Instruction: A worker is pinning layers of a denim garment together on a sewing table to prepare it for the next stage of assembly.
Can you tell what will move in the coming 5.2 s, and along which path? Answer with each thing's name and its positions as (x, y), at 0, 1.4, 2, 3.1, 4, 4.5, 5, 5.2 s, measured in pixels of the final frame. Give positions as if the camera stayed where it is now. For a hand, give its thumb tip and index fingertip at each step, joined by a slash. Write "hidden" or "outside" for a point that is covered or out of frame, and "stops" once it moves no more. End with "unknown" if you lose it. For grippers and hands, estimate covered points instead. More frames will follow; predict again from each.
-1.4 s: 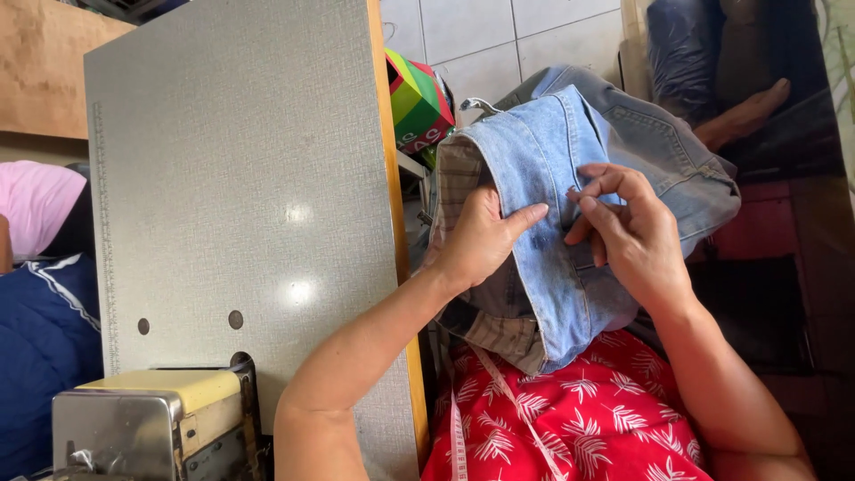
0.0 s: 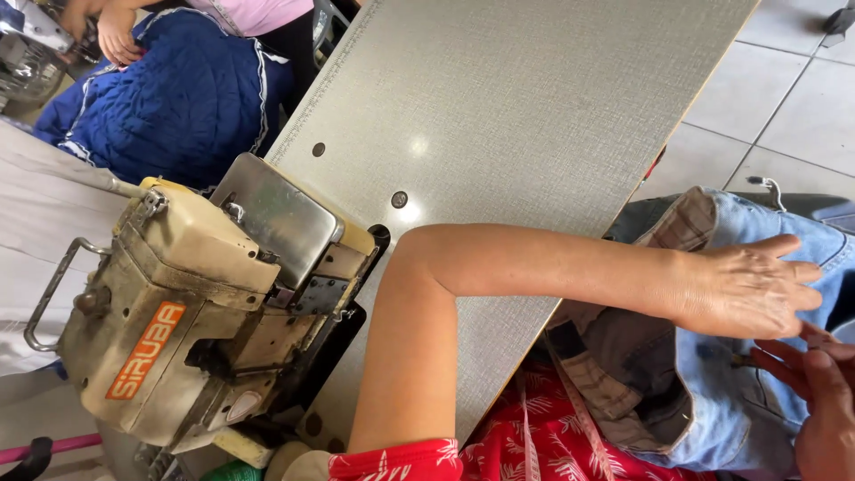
light blue denim jeans: (755, 358) (853, 318) (854, 322) (851, 319) outside (854, 315) (854, 315) (842, 310)
left hand: (775, 331)/(752, 323) (785, 300)/(773, 318) (780, 300)/(773, 324) (772, 304)/(771, 328) (777, 308)/(789, 328) (781, 315)/(794, 324) (776, 320)/(818, 331) (757, 301)/(783, 321)
right hand: (816, 356)/(812, 352) (816, 344)/(811, 337) (803, 345)/(797, 336) (797, 342)/(788, 333) (816, 344)/(814, 339) (804, 340)/(800, 334) (796, 346)/(795, 340) (803, 352)/(800, 343)

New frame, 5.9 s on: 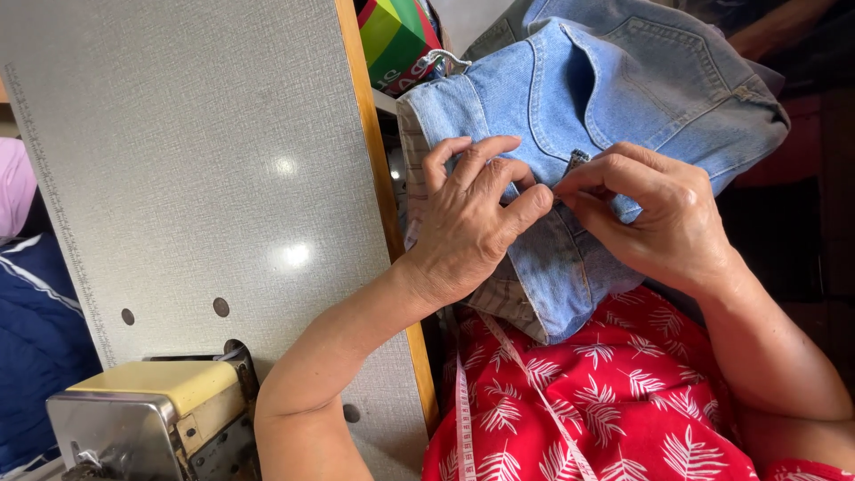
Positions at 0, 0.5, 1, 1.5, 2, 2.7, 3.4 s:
left hand: (524, 180)/(540, 199) (530, 182)/(542, 202) (539, 188)/(544, 198) (545, 195)/(545, 195) (536, 197)/(526, 193) (522, 181)/(533, 206) (511, 176)/(530, 205)

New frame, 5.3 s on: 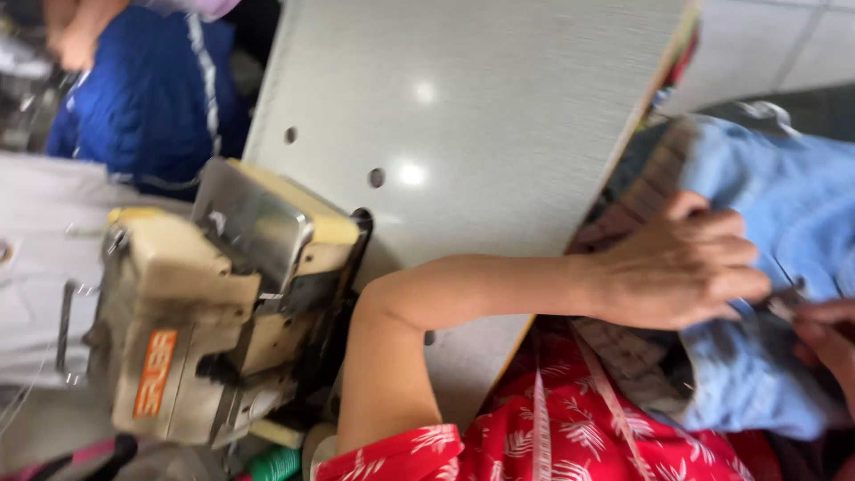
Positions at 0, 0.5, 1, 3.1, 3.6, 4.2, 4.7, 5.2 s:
light blue denim jeans: (788, 240) (731, 196) (800, 210) (757, 183) (762, 185) (766, 192) (798, 192) (852, 199)
small metal blade: (783, 307) (788, 306) (794, 305) hidden hidden (812, 274) (818, 257) (784, 245)
left hand: (733, 322)/(743, 290) (743, 340)/(743, 306) (740, 273)/(745, 269) (724, 232)/(719, 264) (726, 241)/(718, 266) (723, 249)/(713, 271) (716, 259)/(720, 238) (750, 224)/(779, 233)

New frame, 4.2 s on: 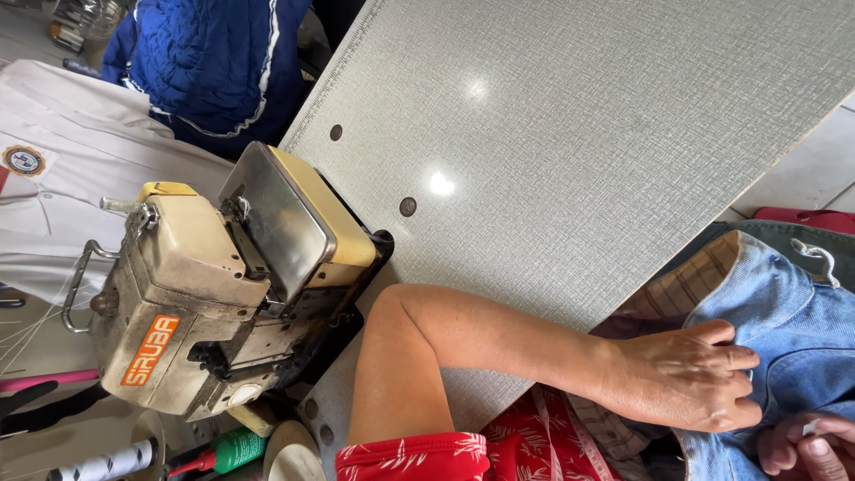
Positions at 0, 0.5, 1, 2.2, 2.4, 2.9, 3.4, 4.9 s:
light blue denim jeans: (791, 350) (823, 363) outside outside outside outside outside outside
small metal blade: (810, 429) (821, 430) (790, 417) (789, 417) (785, 414) (779, 421) (806, 422) (793, 408)
left hand: (729, 386)/(711, 406) (719, 395)/(730, 377) (763, 384)/(789, 410) (776, 395)/(790, 412) (772, 395)/(788, 413) (768, 398)/(783, 412) (725, 426)/(737, 404) (770, 385)/(795, 401)
right hand: (813, 445)/(809, 426) (819, 442)/(831, 431) (802, 434)/(810, 429) (804, 432)/(803, 429) (799, 431)/(798, 425) (798, 441)/(793, 432) (811, 442)/(815, 443) (812, 426)/(810, 421)

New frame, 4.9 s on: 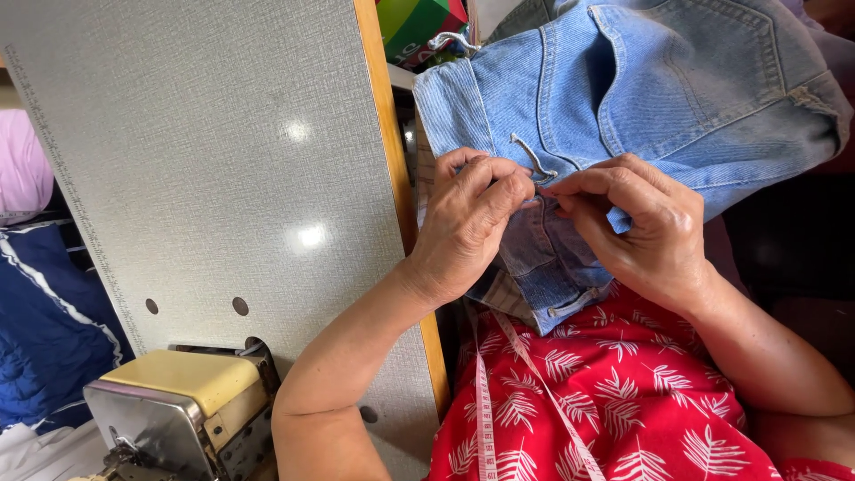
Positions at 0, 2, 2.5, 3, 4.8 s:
light blue denim jeans: (590, 139) (467, 160) (456, 175) (550, 134) (582, 151)
left hand: (528, 188)/(532, 191) (554, 209)/(546, 210) (537, 224)/(542, 235) (533, 191)/(534, 193) (524, 198)/(537, 197)

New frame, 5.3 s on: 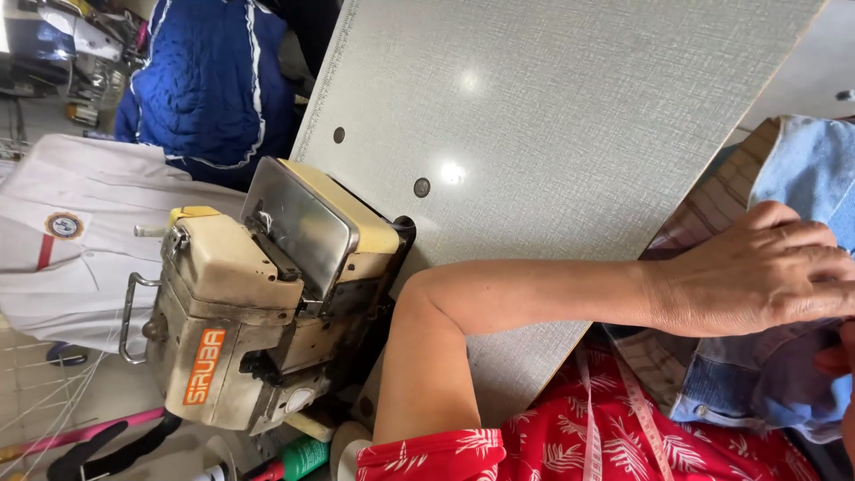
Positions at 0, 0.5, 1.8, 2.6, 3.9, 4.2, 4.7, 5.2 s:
light blue denim jeans: (808, 207) (845, 234) outside outside (841, 209) (845, 214) (853, 209) (850, 219)
left hand: (798, 285)/outside (816, 279)/outside (799, 289)/(834, 305) (810, 289)/(835, 301) (839, 297)/(851, 322) (833, 285)/outside (817, 289)/(841, 314) (818, 299)/(816, 318)

